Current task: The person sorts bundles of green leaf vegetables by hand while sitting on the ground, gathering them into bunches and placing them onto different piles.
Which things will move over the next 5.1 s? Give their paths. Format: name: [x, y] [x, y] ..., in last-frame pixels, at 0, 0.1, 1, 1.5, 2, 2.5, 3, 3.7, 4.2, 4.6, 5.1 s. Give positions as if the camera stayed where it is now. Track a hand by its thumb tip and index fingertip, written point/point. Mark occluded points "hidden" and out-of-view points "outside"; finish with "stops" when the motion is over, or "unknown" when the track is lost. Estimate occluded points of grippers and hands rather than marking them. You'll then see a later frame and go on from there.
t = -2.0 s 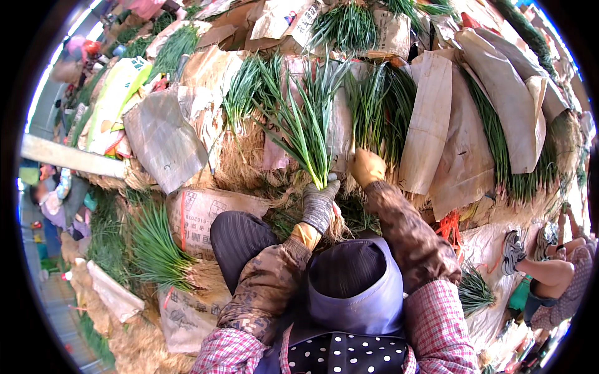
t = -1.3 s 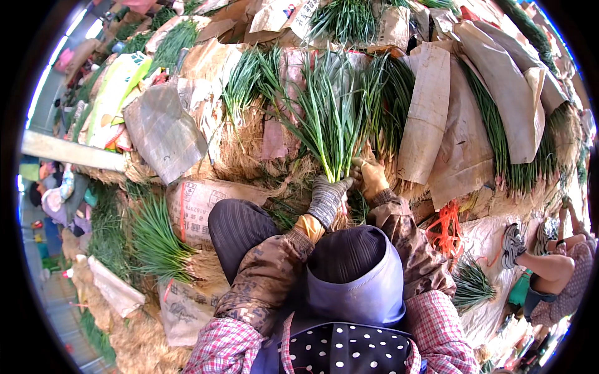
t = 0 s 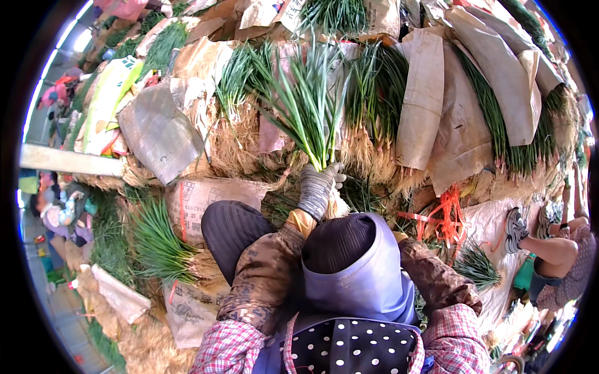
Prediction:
bunch of green garlic stalks: [315, 124] [319, 128] [337, 132] [355, 133] [324, 117] [339, 128] [324, 116] [299, 118] [312, 122] [324, 120] [319, 126]
left hand: [341, 164]/[339, 166] [343, 168]/[339, 172] [365, 179]/[357, 178] [371, 184]/[368, 183] [349, 161]/[348, 157] [359, 178]/[351, 181] [350, 164]/[349, 164] [331, 156]/[330, 146] [341, 162]/[339, 157] [352, 162]/[350, 155] [352, 164]/[351, 161]
right hand: [380, 237]/[380, 234] [381, 218]/[382, 213] [362, 161]/[364, 162] [373, 154]/[364, 157] [362, 203]/[367, 201] [353, 193]/[349, 201] [352, 186]/[355, 177] [379, 114]/[385, 107] [400, 136]/[403, 130] [380, 108]/[384, 113] [353, 141]/[340, 147]

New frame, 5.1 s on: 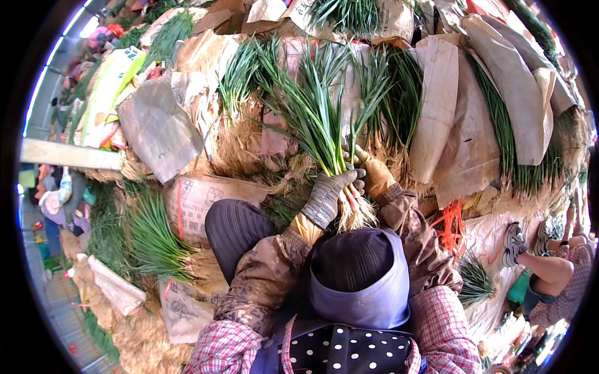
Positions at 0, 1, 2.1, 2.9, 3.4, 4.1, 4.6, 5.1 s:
bunch of green garlic stalks: [323, 131] [325, 135] [319, 137] [322, 134] [330, 134] [310, 129] [341, 135] [329, 130]
left hand: [355, 173]/[354, 169] [347, 180]/[340, 187] [353, 180]/[352, 184] [349, 178]/[346, 180] [357, 182]/[350, 183] [340, 167]/[336, 156] [364, 184]/[366, 177] [359, 177]/[357, 167]
right hand: [357, 148]/[344, 154] [351, 170]/[354, 166] [371, 165]/[361, 169] [374, 147]/[376, 146] [363, 170]/[367, 168] [389, 186]/[397, 185] [365, 200]/[367, 194] [358, 183]/[360, 181]

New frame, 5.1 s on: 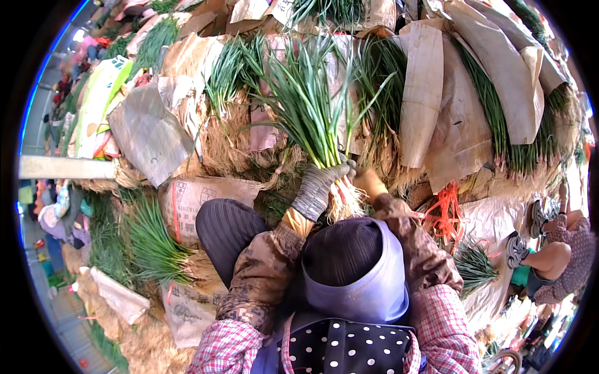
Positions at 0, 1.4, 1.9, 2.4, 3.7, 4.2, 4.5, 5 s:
bunch of green garlic stalks: [314, 122] [307, 123] [311, 120] [309, 121] [309, 118] stops
single green garlic stalk: hidden hidden hidden hidden [373, 113] [341, 118] [342, 103] hidden
right hand: [348, 173]/[350, 171] [358, 164]/[355, 164] [346, 143]/[336, 141] [347, 160]/[345, 163] [372, 153]/[369, 162] [342, 145]/[341, 147] [345, 176]/[340, 178] [361, 100]/[370, 106]

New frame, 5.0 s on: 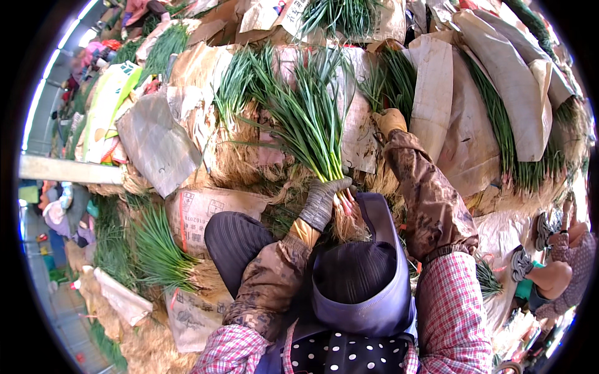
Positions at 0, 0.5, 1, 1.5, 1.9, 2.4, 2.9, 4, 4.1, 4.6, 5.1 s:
bunch of green garlic stalks: [316, 133] [319, 135] [323, 135] [309, 133] [313, 138] [329, 141] [333, 136] [334, 141] [333, 141] [316, 133] [327, 140]
left hand: [347, 181]/[343, 175] [348, 184]/[347, 182] [353, 187]/[351, 177] [333, 184]/[334, 172] [345, 185]/[342, 175] [358, 192]/[361, 184] [355, 189]/[357, 186] [359, 195]/[361, 187] [353, 198]/[357, 190] [347, 182]/[354, 178] [352, 187]/[354, 181]
right hand: [372, 116]/[380, 122] [352, 166]/[350, 165] [368, 178]/[366, 175] [406, 171]/[404, 172] [392, 180]/[401, 175] [387, 167]/[394, 166] [359, 204]/[358, 201] [367, 169]/[362, 170] [360, 176]/[358, 180] [362, 224]/[363, 221] [376, 161]/[384, 157]

